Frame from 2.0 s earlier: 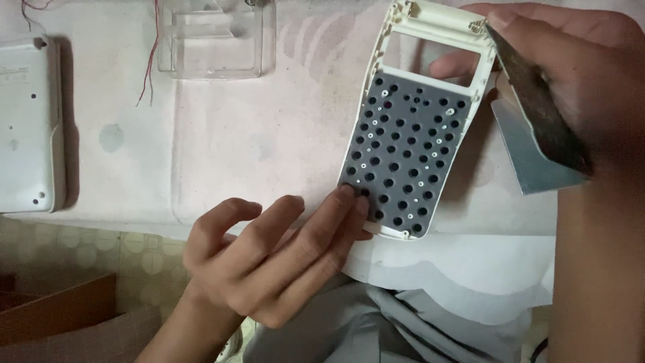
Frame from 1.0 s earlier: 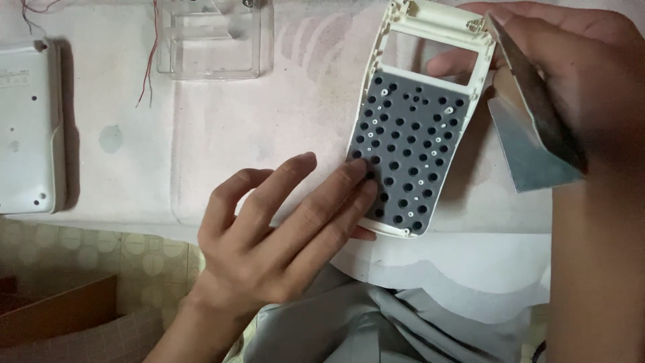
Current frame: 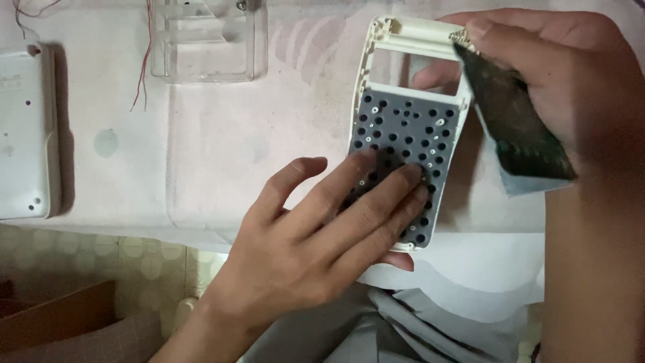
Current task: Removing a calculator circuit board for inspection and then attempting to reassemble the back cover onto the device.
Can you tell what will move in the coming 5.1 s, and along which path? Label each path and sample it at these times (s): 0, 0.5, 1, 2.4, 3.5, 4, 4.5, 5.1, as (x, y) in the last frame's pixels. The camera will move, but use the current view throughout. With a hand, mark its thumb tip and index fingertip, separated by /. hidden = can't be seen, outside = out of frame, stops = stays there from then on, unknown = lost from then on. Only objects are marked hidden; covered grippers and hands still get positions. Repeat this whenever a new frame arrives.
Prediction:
white calculator front housing with gray keypad: (405, 134) (407, 136) (407, 148) (403, 287) (399, 268) (402, 256) (398, 235) (403, 233)
green circuit board with attached LCD: (514, 119) (509, 123) (526, 158) outside (407, 353) (413, 332) (401, 291) (405, 289)
left hand: (419, 258)/(420, 191) (420, 270)/(431, 183) (637, 305)/(452, 70) outside outside/(420, 306) (379, 340)/(427, 288) (364, 297)/(417, 252) (367, 288)/(419, 256)
right hand: (475, 31)/(434, 19) (472, 37)/(440, 24) (509, 35)/(479, 21) (449, 163)/(412, 147) (451, 155)/(416, 138) (459, 138)/(422, 120) (455, 117)/(420, 107) (463, 114)/(426, 102)

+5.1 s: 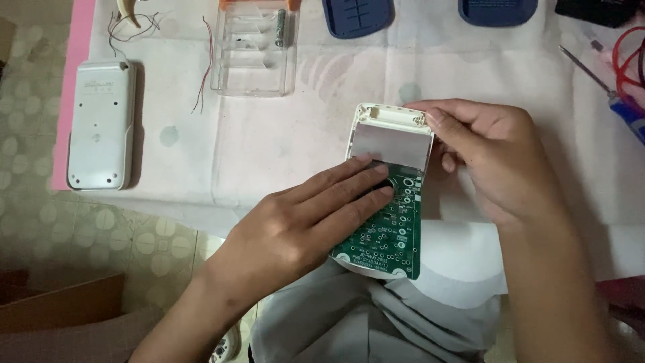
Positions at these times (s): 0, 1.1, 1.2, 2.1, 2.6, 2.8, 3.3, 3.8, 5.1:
left hand: (357, 211)/(389, 188) (361, 222)/(391, 194) (361, 221)/(391, 193) (365, 220)/(392, 195) (363, 219)/(390, 194) (360, 217)/(390, 193) (344, 214)/(391, 193) (382, 322)/(397, 195) (357, 176)/(362, 176)

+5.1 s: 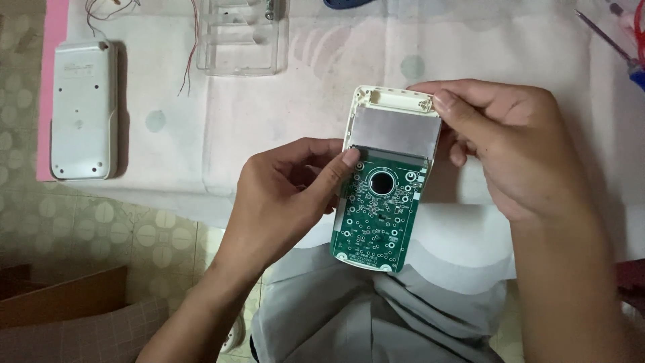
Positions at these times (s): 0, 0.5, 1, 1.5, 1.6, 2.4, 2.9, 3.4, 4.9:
white calculator front housing with gray keypad: (385, 178) (372, 184) (382, 175) (388, 169) (388, 167) (388, 160) (389, 152) (388, 149) (407, 147)
green circuit board with attached LCD: (378, 200) (366, 204) (376, 197) (380, 190) (380, 188) (381, 180) (381, 174) (379, 171) (398, 169)
left hand: (356, 158)/(361, 158) (399, 164)/(363, 122) (390, 175)/(355, 124) (364, 230)/(351, 181) (362, 228)/(349, 175) (364, 222)/(331, 167) (363, 214)/(328, 166) (361, 212)/(326, 164) (382, 220)/(354, 165)
right hand: (436, 98)/(413, 89) (422, 103)/(396, 98) (432, 99)/(407, 92) (440, 92)/(418, 82) (440, 92)/(419, 81) (443, 90)/(424, 79) (453, 86)/(435, 76) (403, 184)/(414, 78) (380, 161)/(447, 83)

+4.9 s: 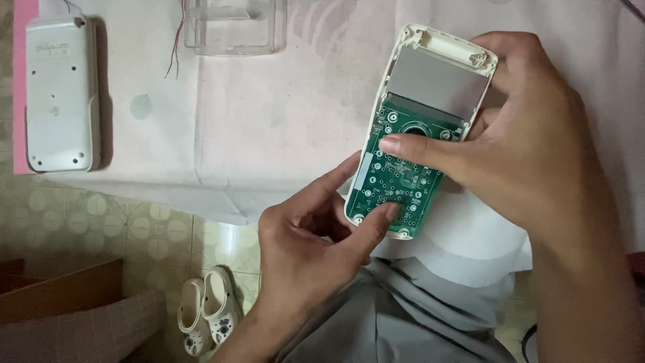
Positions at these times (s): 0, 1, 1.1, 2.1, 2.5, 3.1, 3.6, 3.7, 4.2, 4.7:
white calculator front housing with gray keypad: (418, 132) (428, 136) (429, 131) (442, 110) (433, 111) (432, 108) (430, 107) (429, 108) (434, 103) (446, 92)
green circuit board with attached LCD: (407, 156) (415, 162) (418, 155) (431, 137) (423, 132) (423, 128) (421, 127) (421, 128) (424, 123) (436, 112)
left hand: (390, 212)/(359, 152) (389, 211)/(370, 151) (391, 208)/(371, 149) (407, 192)/(384, 133) (403, 185)/(377, 129) (396, 175)/(382, 127) (396, 170)/(371, 130) (397, 170)/(370, 131) (399, 170)/(362, 137) (419, 191)/(405, 161)
right hand: (388, 148)/(463, 60) (399, 147)/(484, 50) (398, 142)/(481, 36) (414, 109)/outside (406, 103)/outside (402, 99)/outside (401, 97)/(420, 20) (399, 98)/(416, 25) (402, 94)/(408, 34) (410, 86)/(413, 33)

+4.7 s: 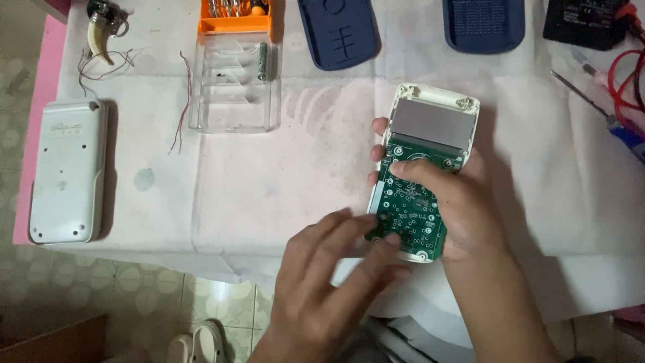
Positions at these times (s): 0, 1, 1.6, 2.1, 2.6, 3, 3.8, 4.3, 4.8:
white calculator front housing with gray keypad: (422, 172) (432, 172) (432, 174) (441, 171) (436, 173) (432, 172) (430, 171) (424, 172) (422, 172)
green circuit board with attached LCD: (415, 190) (426, 190) (426, 191) (433, 187) (429, 190) (425, 190) (422, 189) (417, 190) (415, 189)
blue calculator back cover with screw holes: (339, 23) (339, 23) outside (319, 153) (304, 190) (243, 171) (289, 178) (293, 166) (305, 162)
left hand: (404, 262)/(389, 237) (420, 285)/(405, 261) (360, 58)/(360, 47) (333, 235)/(321, 233) (306, 270)/(299, 265) (241, 250)/(178, 229) (302, 233)/(270, 187) (268, 218)/(269, 197) (250, 201)/(258, 183)
right hand: (391, 165)/(391, 118) (408, 168)/(402, 119) (407, 169)/(406, 112) (421, 165)/(426, 104) (414, 167)/(421, 104) (408, 168)/(418, 106) (406, 165)/(415, 102) (399, 168)/(403, 113) (407, 159)/(392, 121)

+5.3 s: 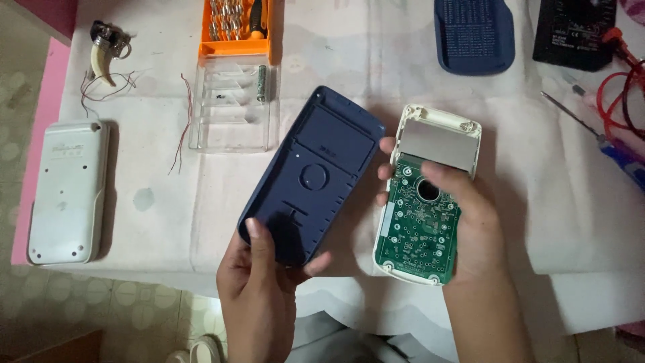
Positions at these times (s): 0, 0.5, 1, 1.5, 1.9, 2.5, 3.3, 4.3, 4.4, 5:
blue calculator back cover with screw holes: (312, 178) (313, 124) (367, 124) (381, 152) (419, 188) (414, 192) (417, 188) (398, 198) (397, 198) (384, 193)
left hand: (238, 224)/(272, 208) (261, 183)/(280, 146) (331, 202)/(329, 148) (345, 235)/(343, 177) (437, 270)/(426, 213) (441, 275)/(439, 228) (433, 276)/(444, 237) (397, 284)/(411, 250) (396, 284)/(409, 250) (369, 274)/(385, 252)
right hand: (431, 163)/(394, 143) (496, 133)/(398, 117) (497, 132)/(396, 122) (499, 133)/(391, 138) (496, 136)/(376, 140) (499, 135)/(393, 132) (504, 128)/(386, 132) (459, 128)/(406, 122) (457, 128)/(406, 122) (397, 105)/(381, 107)

